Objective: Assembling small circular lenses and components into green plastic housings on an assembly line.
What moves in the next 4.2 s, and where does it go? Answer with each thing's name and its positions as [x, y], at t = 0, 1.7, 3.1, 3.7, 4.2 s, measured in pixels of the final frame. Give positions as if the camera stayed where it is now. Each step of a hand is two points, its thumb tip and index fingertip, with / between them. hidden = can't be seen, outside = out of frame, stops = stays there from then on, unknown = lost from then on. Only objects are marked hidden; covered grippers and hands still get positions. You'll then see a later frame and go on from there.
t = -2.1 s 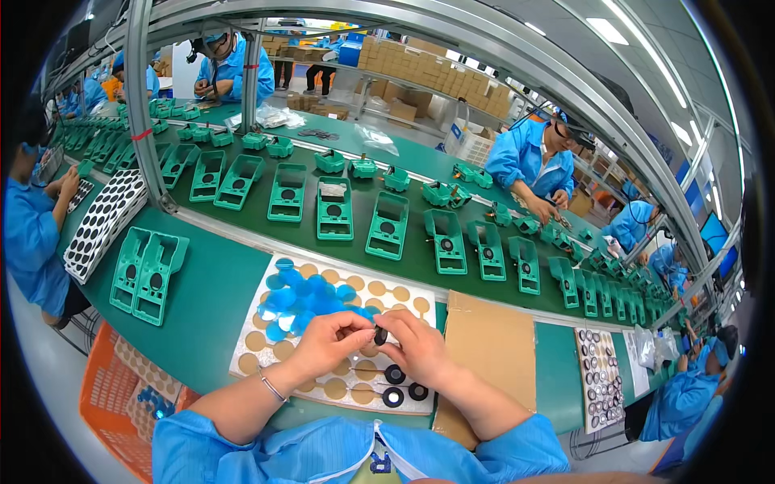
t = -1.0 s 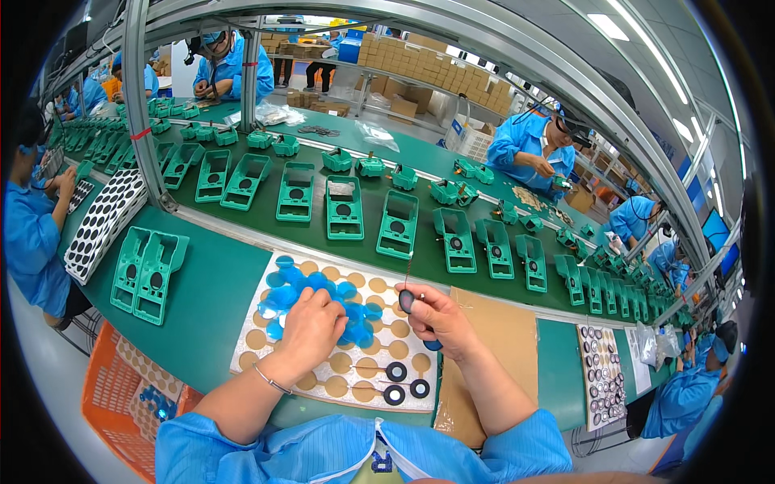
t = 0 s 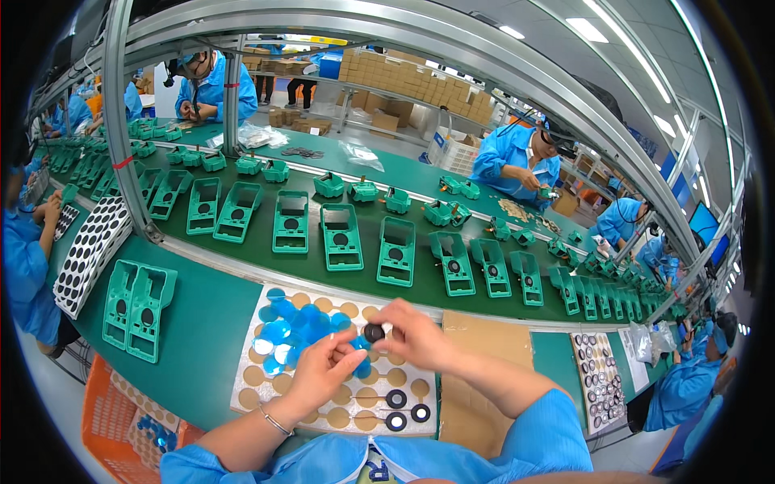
black round disc with wires: [374, 332] [407, 260] [397, 257] stops
right hand: [379, 349]/[373, 322] [413, 267]/[405, 260] [341, 358]/[327, 325] [331, 359]/[325, 331] [328, 357]/[319, 329]

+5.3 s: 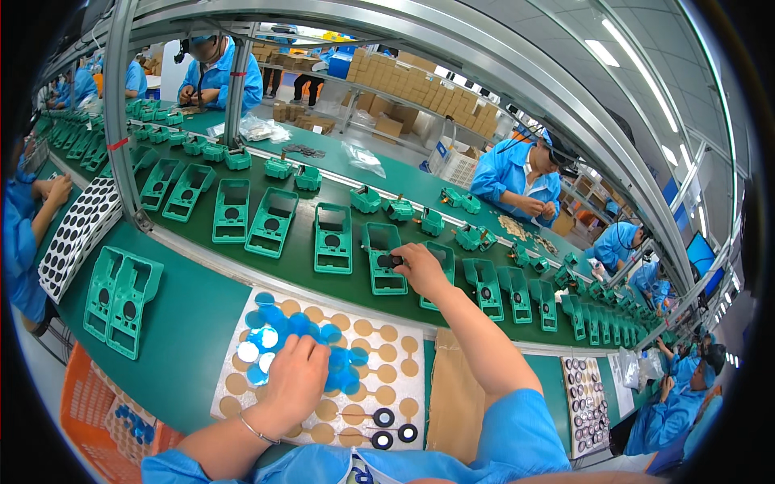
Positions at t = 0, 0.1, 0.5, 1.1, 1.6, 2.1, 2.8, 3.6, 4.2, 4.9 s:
black round disc with wires: [391, 260] [387, 261] [386, 262] [387, 261] [392, 261] [395, 256] [410, 256] stops
left hand: [322, 361]/[322, 357] [323, 364]/[324, 360] [330, 367]/[329, 360] [324, 364]/[325, 358] [322, 362]/[323, 358] [315, 350]/[317, 344] [305, 322]/[312, 316] [295, 333]/[325, 298] [291, 311]/[301, 269] [274, 279]/[309, 269]
right hand: [399, 271]/[395, 255] [396, 269]/[390, 255] [394, 269]/[384, 258] [393, 269]/[385, 260] [394, 269]/[387, 250] [406, 271]/[398, 257] [382, 360]/[375, 349] [369, 386]/[363, 375] [322, 363]/[320, 349] [294, 328]/[298, 327]

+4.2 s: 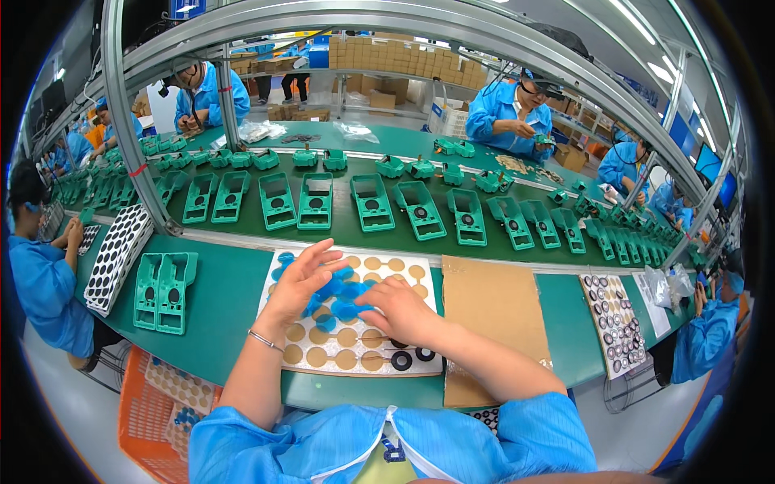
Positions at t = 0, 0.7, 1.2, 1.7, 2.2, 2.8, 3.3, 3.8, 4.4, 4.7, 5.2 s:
black round disc with wires: [400, 340] [400, 340] [400, 340] [386, 320] [343, 276] [346, 284] [364, 254] [408, 214] [388, 208] stops
left hand: [330, 276]/[331, 241] [311, 249]/[338, 237] [323, 264]/[323, 259] [359, 298]/[361, 290] [341, 281]/[349, 272] [342, 288]/[349, 288] [335, 296]/[336, 298] [322, 305]/[320, 304] [326, 305]/[322, 298] stops
right hand: [364, 316]/[360, 304] [335, 292]/[338, 292] [400, 321]/[399, 313] [383, 321]/[386, 315] [355, 294]/[347, 269] [367, 299]/[345, 273] [379, 269]/[370, 242] [405, 220]/[412, 211] [397, 214]/[391, 204] stops

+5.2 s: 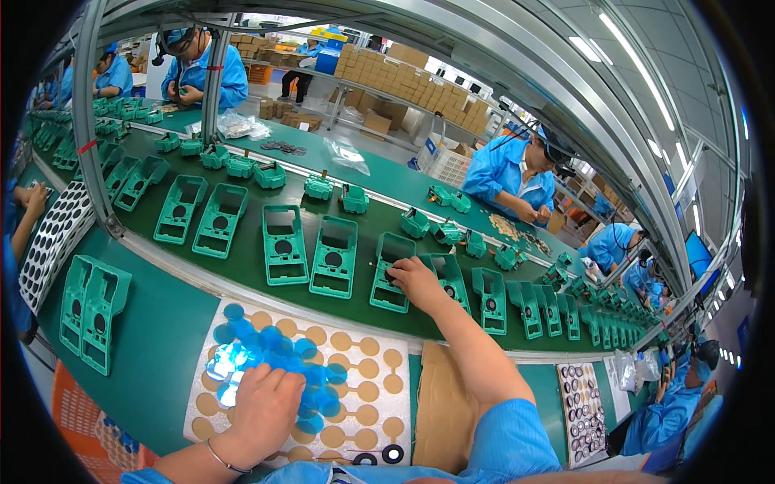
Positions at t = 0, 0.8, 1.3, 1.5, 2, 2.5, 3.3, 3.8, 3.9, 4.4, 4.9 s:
black round disc with wires: [391, 275] [396, 273] [410, 280] stops
black round disc with wires: [392, 454] [392, 454] [392, 454] [392, 454] [382, 443] [372, 433] [297, 403] [301, 390] [294, 393] [294, 385] [286, 388]
left hand: [301, 390]/[301, 388] [285, 374]/[289, 365] [282, 368]/[287, 364] [274, 360]/[281, 355] [315, 400]/[318, 396] [332, 417]/[334, 410] [283, 382]/[307, 368] [274, 373]/[278, 376] [275, 377]/[279, 380] [282, 384]/[288, 383] [278, 384]/[282, 383]
right hand: [397, 284]/[389, 271] [399, 280]/[392, 267] [376, 335]/[367, 324] [376, 368]/[364, 358] [371, 445]/[372, 437] [376, 432]/[374, 424] [298, 412]/[279, 365] [304, 402]/[289, 376] [303, 402]/[285, 373] [302, 400]/[288, 363] [298, 399]/[283, 366]

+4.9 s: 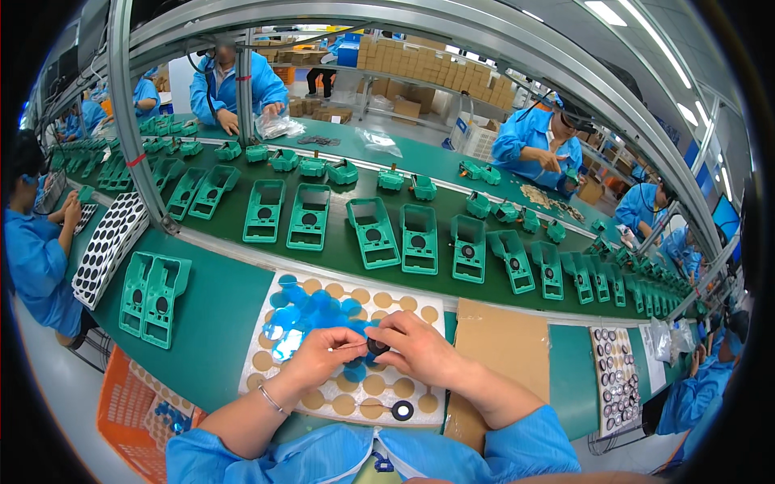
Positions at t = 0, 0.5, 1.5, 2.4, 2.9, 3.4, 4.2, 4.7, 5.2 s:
black round disc with wires: [378, 345] [380, 333] [424, 244] [428, 244] [437, 244] stops
black round disc with wires: [402, 410] [402, 410] [402, 410] [402, 410] [402, 410] [375, 403] [363, 370] [354, 344] [349, 340]
left hand: [364, 348]/[367, 348] [357, 350]/[357, 352] [340, 345]/[337, 335] [339, 347]/[337, 338] [327, 328]/[330, 322] [337, 335]/[337, 331] [351, 349]/[363, 350] [340, 335]/[354, 335] [339, 336]/[347, 339]
right hand: [382, 360]/[369, 331] [388, 344]/[376, 317] [427, 252]/[423, 241] [429, 257]/[424, 242] [405, 336]/[402, 330] [377, 408]/[383, 396] [370, 353]/[376, 346] [352, 358]/[347, 328] [357, 355]/[346, 330]

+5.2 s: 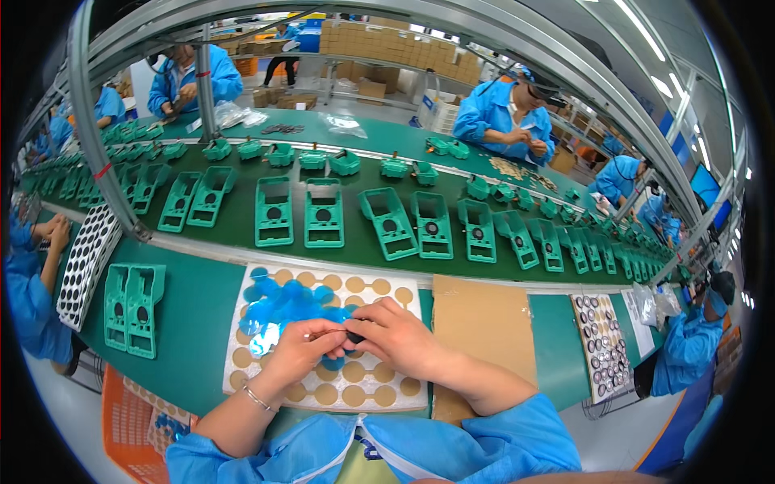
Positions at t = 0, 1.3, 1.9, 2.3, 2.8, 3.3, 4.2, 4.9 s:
black round disc with wires: [355, 335] [332, 319] [395, 219] [396, 219] [378, 225] [381, 226] [388, 225] [343, 216]
green plastic housing: [389, 223] [389, 223] [389, 223] [389, 223] [371, 219] [376, 220] [385, 221] [343, 213]
white foam tray with round holes: [327, 336] [327, 336] [327, 336] [327, 336] [327, 336] [327, 336] [327, 336] [300, 315]
left hand: [340, 332]/[348, 333] [321, 332]/[321, 334] [306, 332]/[302, 331] [305, 329]/[300, 325] [304, 330]/[299, 326] [305, 331]/[300, 325] [294, 315]/[290, 310] [201, 332]/[197, 313]
right hand: [362, 349]/[348, 325] [348, 332]/[336, 307] [398, 225]/[395, 214] [400, 226]/[404, 211] [389, 231]/[388, 222] [386, 233]/[385, 224] [392, 228]/[391, 220] [380, 328]/[387, 300]

